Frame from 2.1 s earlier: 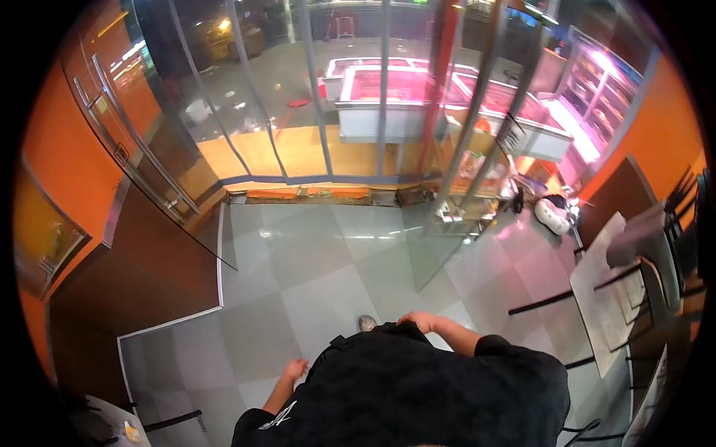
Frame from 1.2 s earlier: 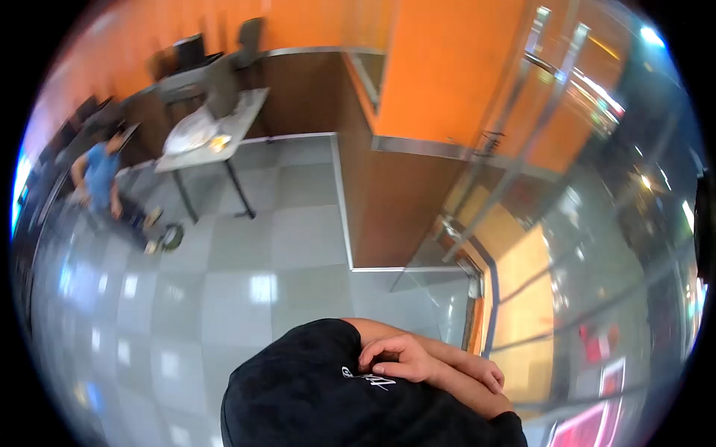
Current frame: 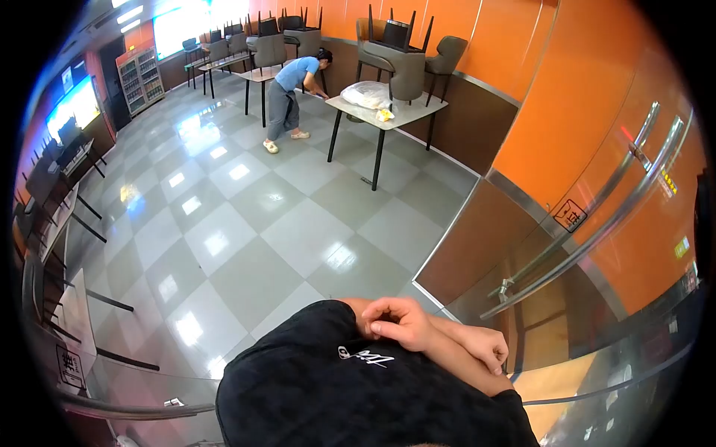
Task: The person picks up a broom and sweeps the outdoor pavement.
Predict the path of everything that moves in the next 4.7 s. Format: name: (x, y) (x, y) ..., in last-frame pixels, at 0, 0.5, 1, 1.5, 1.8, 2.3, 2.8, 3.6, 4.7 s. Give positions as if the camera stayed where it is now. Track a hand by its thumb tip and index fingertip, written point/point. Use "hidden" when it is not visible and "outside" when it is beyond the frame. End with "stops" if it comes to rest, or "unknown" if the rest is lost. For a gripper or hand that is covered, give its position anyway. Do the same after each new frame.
left hand: (496, 373)/(499, 371) (484, 377)/(484, 376) (476, 385)/(477, 384) (472, 396)/(474, 394) (472, 398)/(475, 396) (470, 398)/(472, 396) (471, 393)/(473, 390) (477, 386)/(480, 383) (476, 379)/(480, 377)
right hand: (373, 326)/(364, 318) (355, 327)/(348, 322) (365, 304)/(363, 293) (359, 300)/(355, 297) (351, 300)/(348, 300) (346, 301)/(342, 303) (339, 306)/(338, 307) (336, 308)/(334, 309) (345, 290)/(340, 290)

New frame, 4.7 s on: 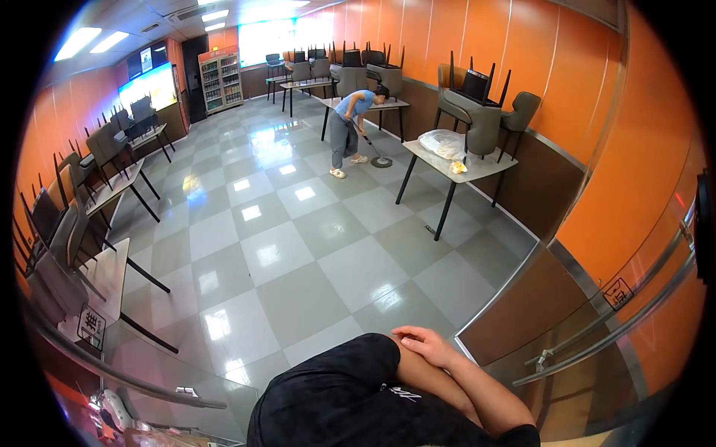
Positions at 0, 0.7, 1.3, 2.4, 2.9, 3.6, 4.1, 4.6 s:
left hand: (497, 441)/(500, 440) outside unknown
right hand: (402, 339)/(396, 338) (480, 382)/(478, 376) unknown

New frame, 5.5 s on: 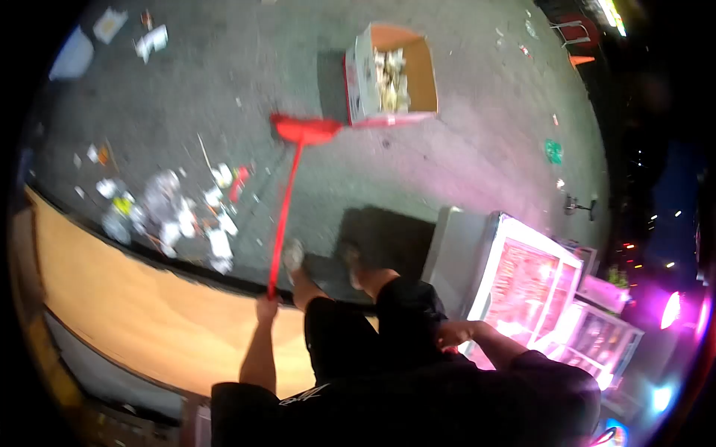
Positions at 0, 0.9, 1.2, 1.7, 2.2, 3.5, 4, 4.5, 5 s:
red broom: (288, 196) (279, 71) (257, 14) outside (226, 35) outside outside outside outside
left hand: (279, 296)/(272, 300) (320, 155)/(313, 163) (286, 72)/(278, 76) outside/(247, 2) (299, 60)/(298, 69) outside outside outside outside
right hand: (441, 354)/(439, 352) (478, 182)/(469, 180) (477, 108)/(472, 109) (466, 17)/(465, 26) (469, 5)/(460, 8) (554, 18)/(550, 18) outside outside unknown

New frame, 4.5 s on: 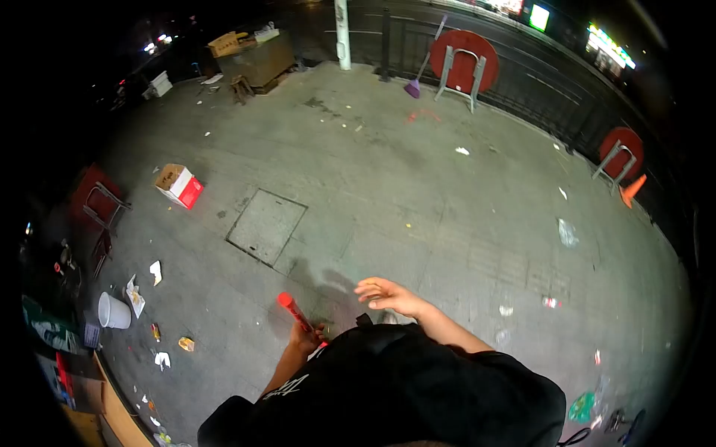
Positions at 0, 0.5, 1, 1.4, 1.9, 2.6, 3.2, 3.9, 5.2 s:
red broom: (302, 320) (332, 176) (365, 75) (362, 68) (334, 46) (296, 23) (279, 20) (285, 38) (292, 30)
left hand: (303, 315)/(313, 318) (340, 191)/(346, 197) (350, 114)/(350, 118) (305, 152)/(306, 153) (294, 119)/(292, 122) (273, 88)/(272, 91) (262, 65)/(262, 66) (289, 46)/(290, 46) (287, 39)/(289, 39)
right hand: (370, 306)/(359, 286) (347, 160)/(352, 156) (374, 70)/(380, 73) (355, 61)/(361, 63) (334, 38)/(337, 39) (304, 16)/(306, 18) (286, 15)/(287, 17) (285, 29)/(287, 29) (282, 20)/(283, 21)

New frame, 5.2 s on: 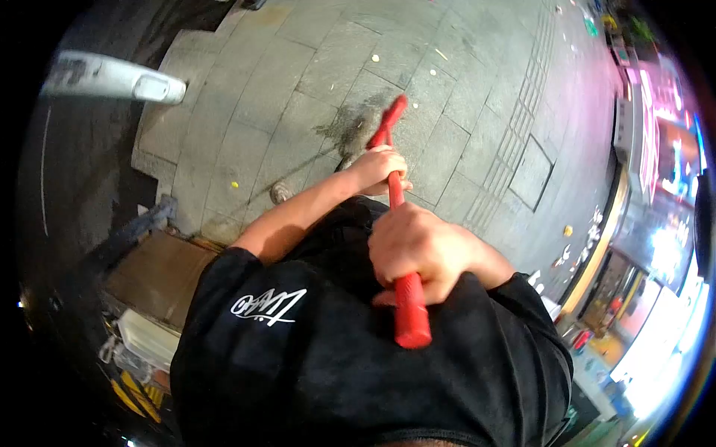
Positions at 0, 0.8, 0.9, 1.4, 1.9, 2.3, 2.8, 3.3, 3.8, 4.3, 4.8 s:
red broom: (393, 168) (507, 144) (531, 136) (451, 26) (532, 57) (526, 7) outside outside outside (571, 74) (586, 58)
left hand: (406, 187)/(392, 178) (488, 161)/(483, 150) (506, 157)/(501, 146) (430, 56)/(421, 50) (513, 92)/(513, 87) (501, 41)/(497, 35) outside (503, 9)/(498, 6) (510, 9)/(501, 1) (555, 94)/(554, 89) (559, 79)/(554, 71)
right hand: (381, 296)/(405, 271) (515, 177)/(529, 175) (554, 181)/(564, 178) (512, 43)/(524, 52) (527, 22)/(531, 23) (598, 23)/(599, 36) outside outside outside (576, 48)/(578, 52) (634, 76)/(631, 85)

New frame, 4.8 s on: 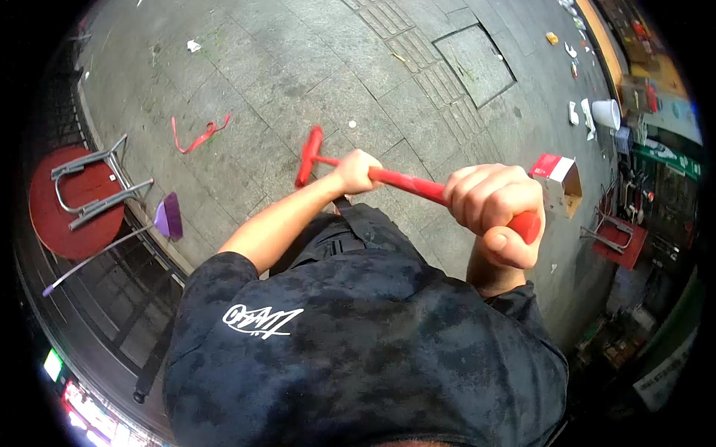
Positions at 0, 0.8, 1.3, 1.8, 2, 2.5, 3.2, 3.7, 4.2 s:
red broom: (364, 171) (399, 72) (154, 179) (122, 108) (135, 75) (132, 69) outside (92, 119) (82, 100)
red ribbon strip: (199, 139) (199, 139) (199, 139) (89, 114) (107, 69) hidden hidden (316, 1) (316, 1)
left hand: (389, 185)/(372, 181) (399, 103)/(379, 92) (192, 174)/(187, 177) (176, 92)/(170, 103) (194, 63)/(187, 73) (181, 73)/(172, 84) outside/(243, 5) (127, 119)/(123, 121) (116, 88)/(113, 95)
right hand: (484, 253)/(496, 239) (476, 216)/(493, 206) (141, 158)/(159, 145) (67, 115)/(78, 102) (74, 118)/(80, 103) (95, 44)/(116, 25) (103, 18)/outside (73, 98)/(79, 86) unknown

